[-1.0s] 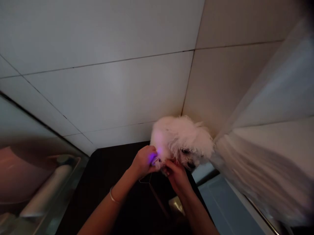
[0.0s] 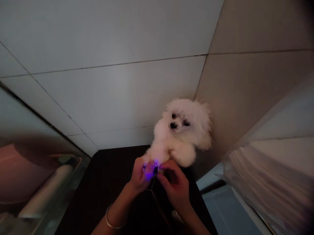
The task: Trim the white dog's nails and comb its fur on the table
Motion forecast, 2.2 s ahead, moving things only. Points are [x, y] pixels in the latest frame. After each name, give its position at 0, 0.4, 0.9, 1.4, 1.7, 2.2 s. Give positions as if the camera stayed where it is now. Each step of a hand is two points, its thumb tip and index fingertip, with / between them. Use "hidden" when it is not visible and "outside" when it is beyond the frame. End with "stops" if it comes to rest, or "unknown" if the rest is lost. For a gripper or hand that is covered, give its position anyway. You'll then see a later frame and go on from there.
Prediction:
fluffy white dog: [179, 136] [174, 132] [177, 136] [179, 142] [174, 144] [169, 134]
small purple-light nail tool: [154, 169] [151, 167] [151, 166] [153, 167] [147, 165] [146, 170]
left hand: [152, 161]/[152, 172] [153, 163]/[152, 168] [154, 158]/[154, 171] [155, 159]/[156, 171] [148, 156]/[150, 166] [147, 160]/[149, 171]
right hand: [159, 174]/[161, 169] [156, 170]/[156, 170] [157, 176]/[158, 175] [169, 188]/[166, 185] [160, 206]/[159, 202] [160, 179]/[160, 172]

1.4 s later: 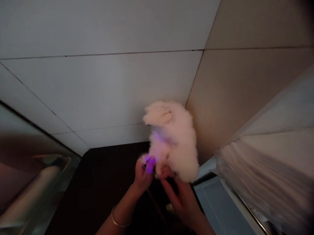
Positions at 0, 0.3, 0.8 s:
fluffy white dog: [174, 139] [170, 141] [165, 131]
small purple-light nail tool: [149, 164] [142, 163] [141, 169]
left hand: [151, 157]/[152, 168] [143, 154]/[145, 164] [143, 158]/[144, 170]
right hand: [165, 186]/[162, 183] [155, 202]/[154, 199] [156, 177]/[156, 170]

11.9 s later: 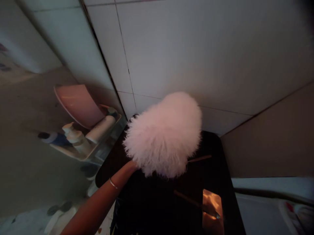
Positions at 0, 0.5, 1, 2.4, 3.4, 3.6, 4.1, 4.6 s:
fluffy white dog: hidden hidden [186, 126] [193, 125] [192, 124] stops
small purple-light nail tool: hidden hidden [172, 173] [171, 164] [173, 164] [168, 165] stops

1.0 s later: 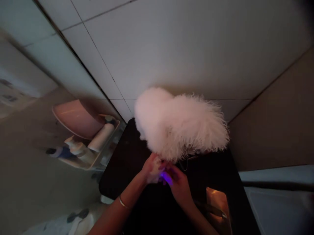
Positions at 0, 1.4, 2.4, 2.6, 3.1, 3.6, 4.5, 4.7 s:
small purple-light nail tool: [163, 175] [158, 166] [160, 166] [157, 167] [156, 167] stops
left hand: [160, 151]/[160, 168] [160, 147]/[162, 156] [164, 153]/[165, 156] [161, 150]/[162, 156] unknown
right hand: [162, 172]/[161, 170] [160, 162]/[160, 161] [160, 164]/[162, 162] [161, 164]/[163, 165] [160, 161]/[161, 161] [167, 163]/[166, 164] [162, 163]/[163, 164] [159, 167]/[162, 165]

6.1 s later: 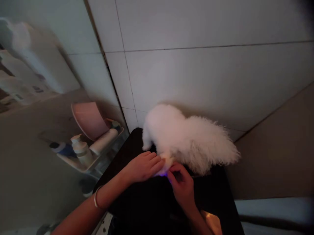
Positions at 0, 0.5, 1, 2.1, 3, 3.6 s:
small purple-light nail tool: [163, 173] [167, 164] [163, 163] [161, 161] [162, 160] [161, 158]
left hand: [161, 171]/[163, 163] [163, 157]/[158, 163] [163, 155]/[158, 162] [161, 151]/[157, 160] stops
right hand: [168, 172]/[171, 175] [173, 171]/[173, 168] [166, 165]/[166, 167] [165, 164]/[168, 163] [168, 169]/[170, 174] [194, 179]/[192, 178]

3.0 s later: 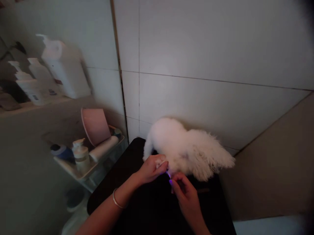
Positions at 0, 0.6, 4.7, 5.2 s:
right hand: [172, 180]/[173, 185] [193, 195]/[191, 194] unknown

